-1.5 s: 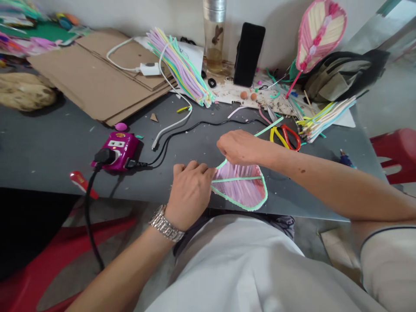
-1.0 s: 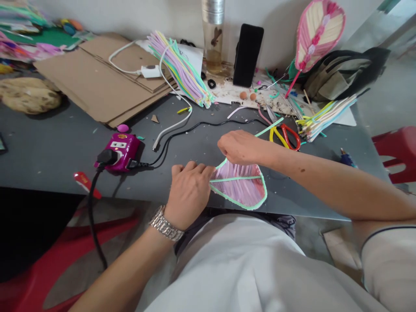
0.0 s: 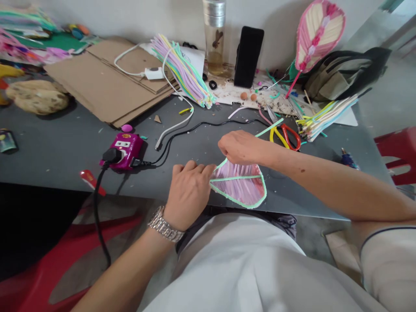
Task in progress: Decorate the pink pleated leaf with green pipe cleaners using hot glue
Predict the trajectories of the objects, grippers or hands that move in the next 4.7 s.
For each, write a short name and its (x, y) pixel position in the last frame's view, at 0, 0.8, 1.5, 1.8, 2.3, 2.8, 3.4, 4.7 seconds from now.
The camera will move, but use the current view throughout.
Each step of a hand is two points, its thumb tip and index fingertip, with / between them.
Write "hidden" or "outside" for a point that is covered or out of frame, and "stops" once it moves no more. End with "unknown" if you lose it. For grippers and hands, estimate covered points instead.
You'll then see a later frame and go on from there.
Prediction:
long mint green pipe cleaner: (258, 135) (257, 133) (247, 130) (256, 119) (260, 122) (261, 129) (231, 143) (233, 132)
left hand: (207, 178)/(214, 173) (213, 181)/(217, 173) (214, 173)/(219, 175) (212, 174)/(218, 171) (202, 172)/(209, 162) (209, 182)/(211, 173) (208, 180)/(211, 167) (205, 167)/(202, 169)
right hand: (233, 152)/(226, 155) (232, 153)/(225, 157) (223, 155)/(216, 156) (232, 147)/(223, 148) (234, 146)/(225, 151) (236, 148)/(229, 154) (237, 132)/(228, 137) unknown

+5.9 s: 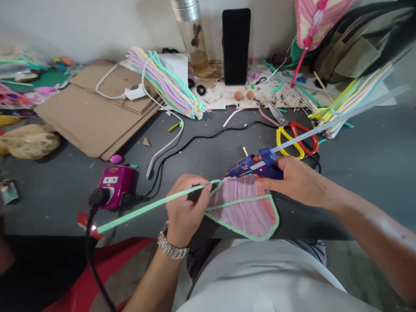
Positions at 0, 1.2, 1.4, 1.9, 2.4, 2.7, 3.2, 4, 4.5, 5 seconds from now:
blue hot glue gun: (256, 165) (244, 166) (244, 167) (245, 165) (247, 163) (248, 162) (252, 159) (260, 155) (262, 154) (271, 154)
right hand: (255, 182)/(261, 183) (250, 186)/(261, 188) (249, 186)/(256, 187) (250, 183)/(257, 183) (251, 181)/(258, 180) (251, 177)/(260, 177) (255, 175)/(262, 174) (266, 169)/(268, 168) (268, 168)/(267, 165) (276, 169)/(280, 168)

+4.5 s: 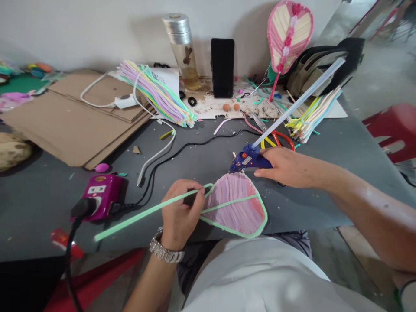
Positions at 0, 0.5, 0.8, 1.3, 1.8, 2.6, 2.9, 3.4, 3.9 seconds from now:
blue hot glue gun: (250, 158) (257, 158) (258, 157) (246, 159) (242, 161) (239, 163) (238, 164) (237, 165) (233, 168)
right hand: (256, 169)/(255, 167) (262, 170)/(266, 170) (263, 169)/(267, 170) (254, 170)/(252, 168) (249, 172)/(249, 172) (244, 176)/(245, 174) (241, 176)/(242, 173) (242, 177)/(245, 177) (237, 181)/(241, 180)

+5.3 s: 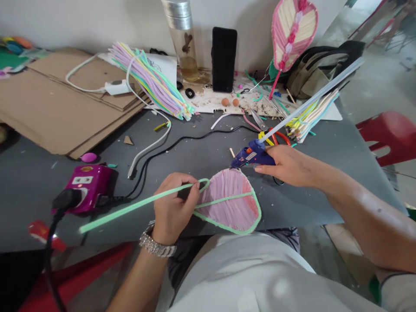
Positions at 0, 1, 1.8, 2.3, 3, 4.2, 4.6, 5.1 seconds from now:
blue hot glue gun: (252, 154) (253, 155) (260, 158) (255, 158) (257, 157) (329, 154) (349, 169) (339, 165)
long mint green pipe cleaner: (144, 202) (144, 202) (145, 202) (144, 202) (144, 201) (150, 199) (168, 191) (198, 150)
right hand: (255, 167)/(260, 169) (256, 166)/(261, 169) (263, 168)/(260, 165) (256, 170)/(261, 168) (259, 168)/(260, 167) (318, 162)/(318, 163) (358, 175)/(353, 179) (205, 171)/(205, 159)

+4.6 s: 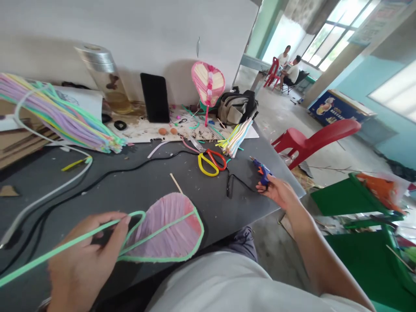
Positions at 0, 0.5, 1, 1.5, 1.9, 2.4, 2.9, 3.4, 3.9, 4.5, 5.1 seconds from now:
blue hot glue gun: (262, 172) (249, 171) stops
long mint green pipe cleaner: (73, 243) (122, 183) (134, 181) (172, 164) (170, 163) (172, 164) (174, 165) (175, 165) (179, 164) (184, 161) (185, 162)
pink pleated leaf with green trim: (167, 227) (168, 231) (160, 242) (169, 230) (171, 229) stops
left hand: (124, 218)/(123, 222) (122, 218)/(128, 217) (128, 223)/(133, 224) (131, 223)/(137, 222) (133, 222)/(138, 221) (135, 221)/(142, 216) (136, 221)/(144, 214) (133, 224)/(148, 211) stops
right hand: (265, 175)/(265, 178) (130, 204)/(131, 191) (138, 217)/(137, 225) (148, 199)/(155, 204) (145, 198)/(149, 201) (150, 198)/(152, 202) (154, 199)/(157, 203) (158, 197)/(157, 202) (161, 193)/(160, 198) (165, 189)/(164, 193) (169, 189)/(168, 194)

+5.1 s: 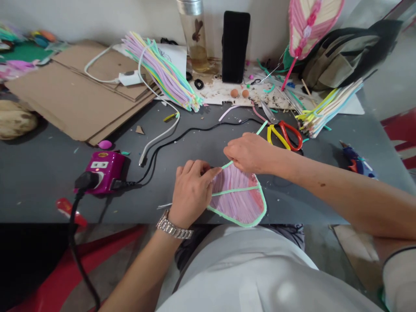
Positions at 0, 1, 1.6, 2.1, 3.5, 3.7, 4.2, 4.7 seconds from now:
long mint green pipe cleaner: (259, 132) (258, 132) (258, 133) (257, 133) (261, 142) (261, 142) (258, 141) (262, 142)
left hand: (207, 177)/(220, 170) (202, 175)/(214, 169) (200, 174)/(208, 171) (183, 181)/(185, 186) (209, 176)/(216, 174) stops
right hand: (238, 157)/(235, 161) (238, 157)/(236, 162) (238, 158)/(235, 161) (239, 158)/(237, 162) (239, 163)/(229, 168) (239, 164)/(230, 169) (233, 166)/(230, 170) (237, 164)/(232, 169)

